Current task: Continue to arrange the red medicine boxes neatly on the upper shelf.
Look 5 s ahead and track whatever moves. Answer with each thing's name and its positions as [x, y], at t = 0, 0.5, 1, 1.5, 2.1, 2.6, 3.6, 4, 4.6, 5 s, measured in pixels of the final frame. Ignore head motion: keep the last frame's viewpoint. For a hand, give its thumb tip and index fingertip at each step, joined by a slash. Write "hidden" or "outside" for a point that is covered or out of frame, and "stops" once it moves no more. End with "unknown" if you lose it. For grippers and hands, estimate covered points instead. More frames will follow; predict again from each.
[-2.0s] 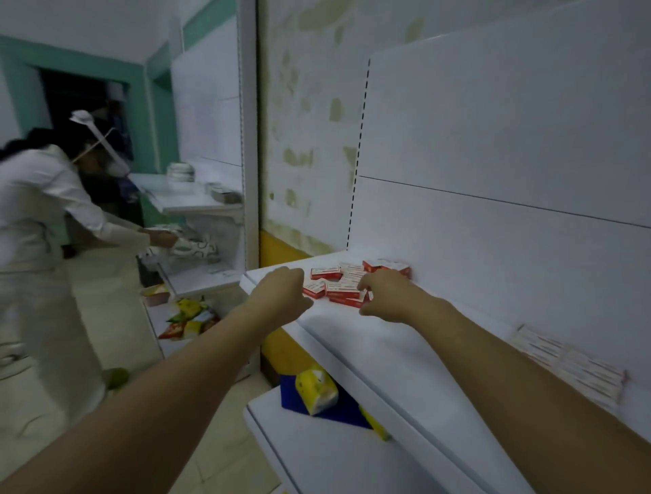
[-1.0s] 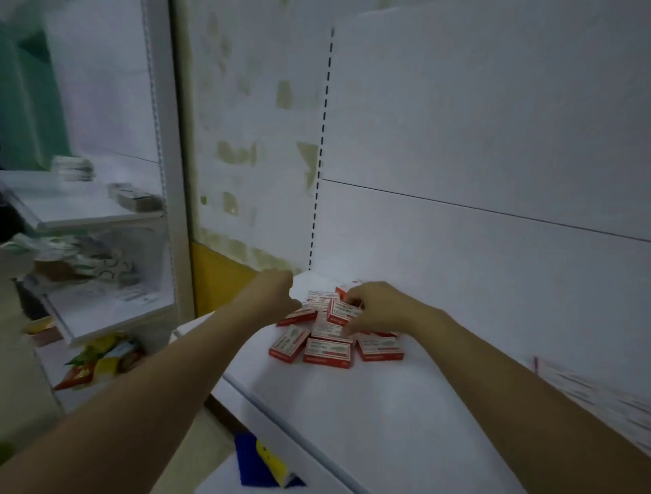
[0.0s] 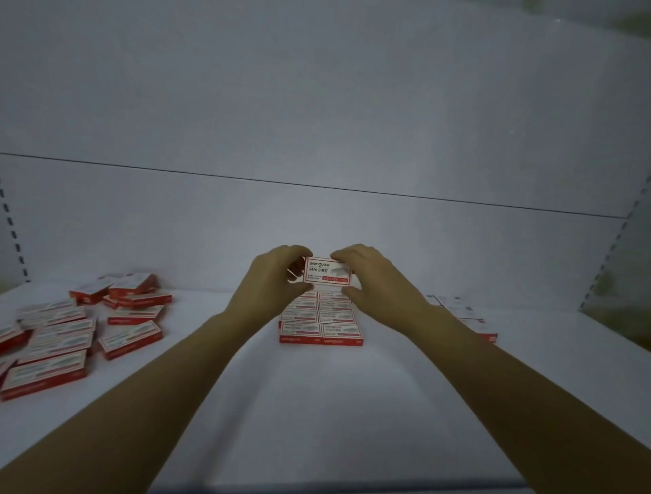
red and white medicine box: [328, 271] [323, 255] [331, 267] [330, 260] [338, 273] [336, 249] [325, 284] [310, 299] [305, 344] [301, 348]
left hand: [315, 281]/[313, 255] [309, 246]/[307, 258] [321, 283]/[325, 287] [337, 288]/[339, 264] [346, 288]/[343, 256] [316, 253]/[309, 227] [310, 295]/[305, 278] [298, 309]/[292, 282] [296, 357]/[294, 339] [294, 355]/[288, 338]
right hand: [337, 282]/[330, 248] [340, 245]/[333, 253] [338, 240]/[336, 253] [322, 259]/[316, 232] [334, 297]/[329, 269] [343, 260]/[353, 238] [340, 290]/[337, 271] [320, 314]/[321, 286] [314, 359]/[311, 335] [312, 358]/[310, 340]

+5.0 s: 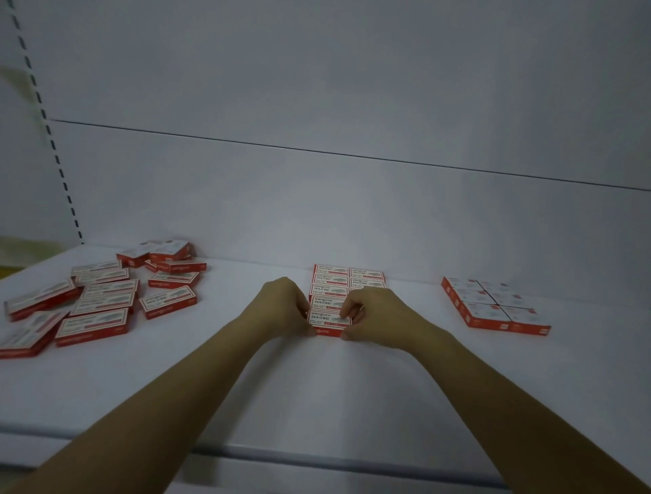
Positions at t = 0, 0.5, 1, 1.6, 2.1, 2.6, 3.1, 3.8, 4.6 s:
red and white medicine box: [168, 301] [168, 301] [168, 301] [183, 303] [280, 256] [353, 254] [361, 234] [359, 233] [374, 232]
left hand: [323, 330]/[317, 312] [278, 320]/[266, 291] [57, 322]/[52, 305] [80, 298]/[69, 291] [261, 270]/[256, 234] [336, 264]/[337, 244] [344, 232]/[342, 240] [352, 264]/[348, 245] [378, 240]/[369, 206]
right hand: [341, 335]/[339, 316] [303, 305]/[309, 288] [178, 296]/[157, 284] [186, 302]/[183, 292] [283, 265]/[270, 239] [361, 261]/[360, 232] [384, 228]/[374, 231] [366, 228]/[366, 199] [374, 258]/[373, 230]

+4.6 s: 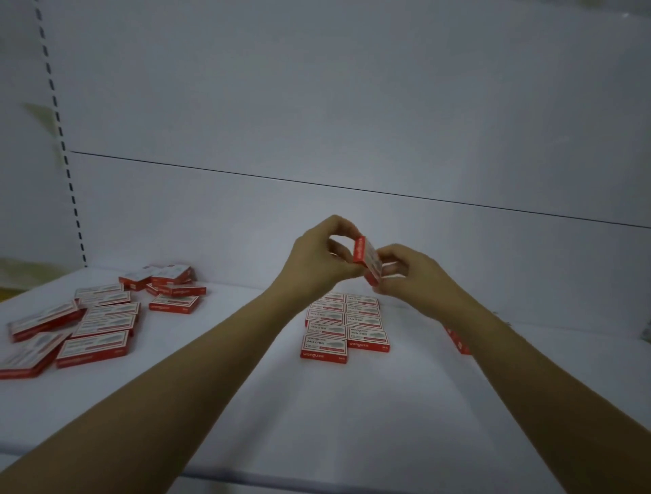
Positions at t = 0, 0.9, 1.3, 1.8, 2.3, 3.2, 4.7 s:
red and white medicine box: [367, 260] [357, 242] [360, 244] [362, 277] [368, 340] [368, 351] hidden
red and white medicine box: [94, 347] [94, 347] [94, 347] [94, 347] [94, 347] [94, 347] [105, 356]
left hand: [371, 267]/[363, 236] [334, 250]/[331, 225] [348, 253]/[339, 232] [349, 275]/[341, 279] [337, 345]/[327, 307] [321, 355]/[312, 347] outside
right hand: [368, 284]/[367, 258] [372, 255]/[385, 226] [378, 253]/[376, 226] [379, 277]/[371, 276] [372, 354]/[374, 322] [371, 365]/[377, 340] [103, 362]/[113, 341]

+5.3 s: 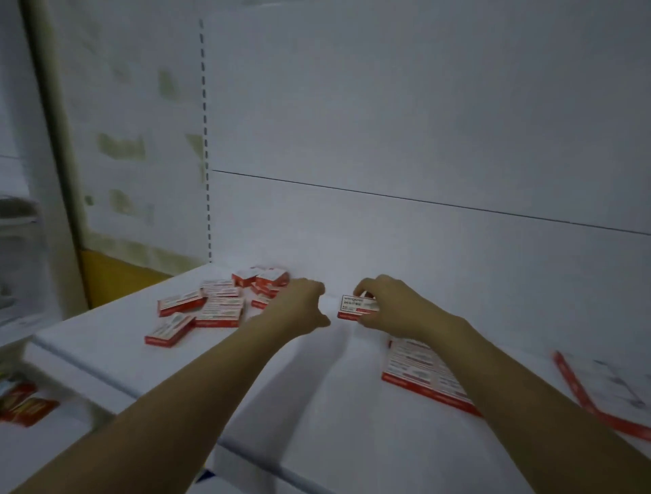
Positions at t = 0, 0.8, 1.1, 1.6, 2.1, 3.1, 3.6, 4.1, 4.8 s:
red and white medicine box: [358, 308] [439, 290] [437, 292] [435, 303] [418, 300] [443, 294] [441, 299] [421, 316] [417, 312]
left hand: [330, 317]/[324, 292] [420, 300]/[415, 269] [426, 296]/[424, 296] [422, 299]/[421, 317] [420, 323]/[423, 308] [425, 310]/[422, 283] [424, 307]/[421, 278] [409, 321]/[410, 316] [405, 314]/[398, 315]
right hand: [357, 315]/[352, 290] [446, 298]/[445, 273] [456, 291]/[451, 282] [450, 291]/[436, 300] [407, 309]/[410, 278] [450, 294]/[463, 284] [452, 311]/[458, 283] [429, 323]/[434, 309] [427, 318]/[428, 312]

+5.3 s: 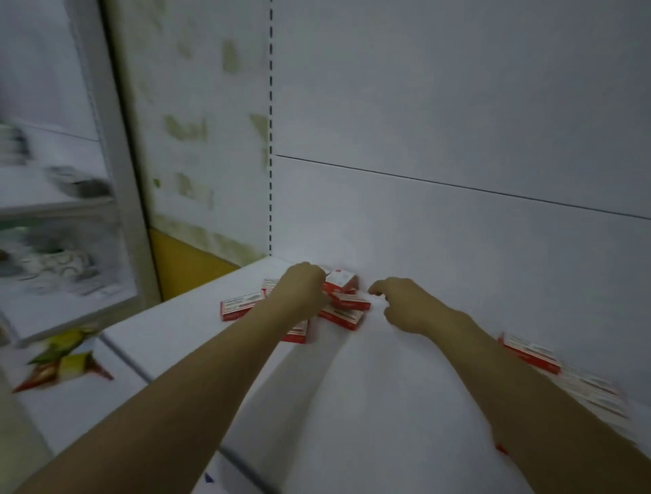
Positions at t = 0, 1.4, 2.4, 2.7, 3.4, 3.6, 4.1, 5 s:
red and white medicine box: [351, 300] [548, 327] [570, 338] [568, 351] [549, 347] [555, 341] [584, 352] [587, 346]
left hand: [326, 292]/[320, 287] [533, 334]/[531, 314] [559, 334]/[548, 346] [555, 334]/[540, 355] [534, 361]/[553, 341] [540, 360]/[544, 327] [600, 379]/[603, 338] [565, 348]/[559, 311]
right hand: [391, 304]/[370, 284] [550, 334]/[549, 307] [603, 348]/[583, 345] [595, 350]/[572, 363] [539, 359]/[542, 307] [561, 357]/[566, 311] [558, 372]/[566, 348] [608, 366]/[609, 327]

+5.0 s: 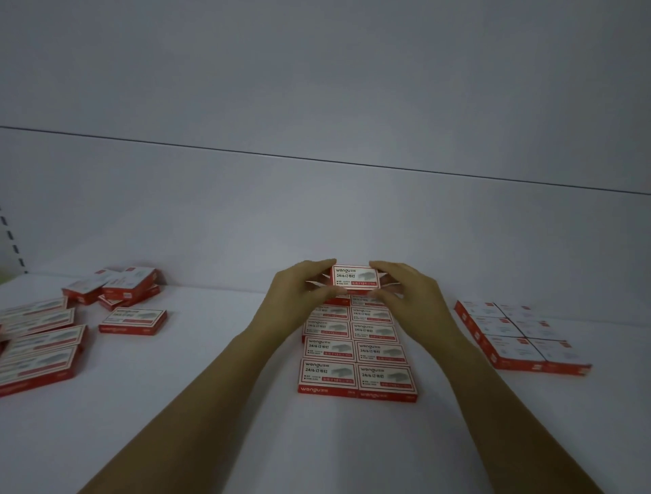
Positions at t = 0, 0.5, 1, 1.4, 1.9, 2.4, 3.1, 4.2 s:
red and white medicine box: [355, 277] [379, 296] [366, 296] [354, 307] stops
red and white medicine box: [133, 321] [133, 321] [133, 321] [130, 320] [126, 320] [191, 288] [339, 287] [334, 287]
left hand: [342, 284]/[337, 254] [319, 298]/[317, 296] [320, 297]/[318, 305] [216, 291]/[207, 276] outside [143, 308]/[136, 280] [326, 292]/[322, 264] [331, 313]/[337, 289]
right hand: [372, 288]/[370, 257] [389, 302]/[383, 291] [370, 296]/[373, 291] [230, 293]/[237, 268] [131, 327]/[140, 306] [199, 295]/[201, 270] [350, 299]/[348, 268] [334, 288]/[335, 260]

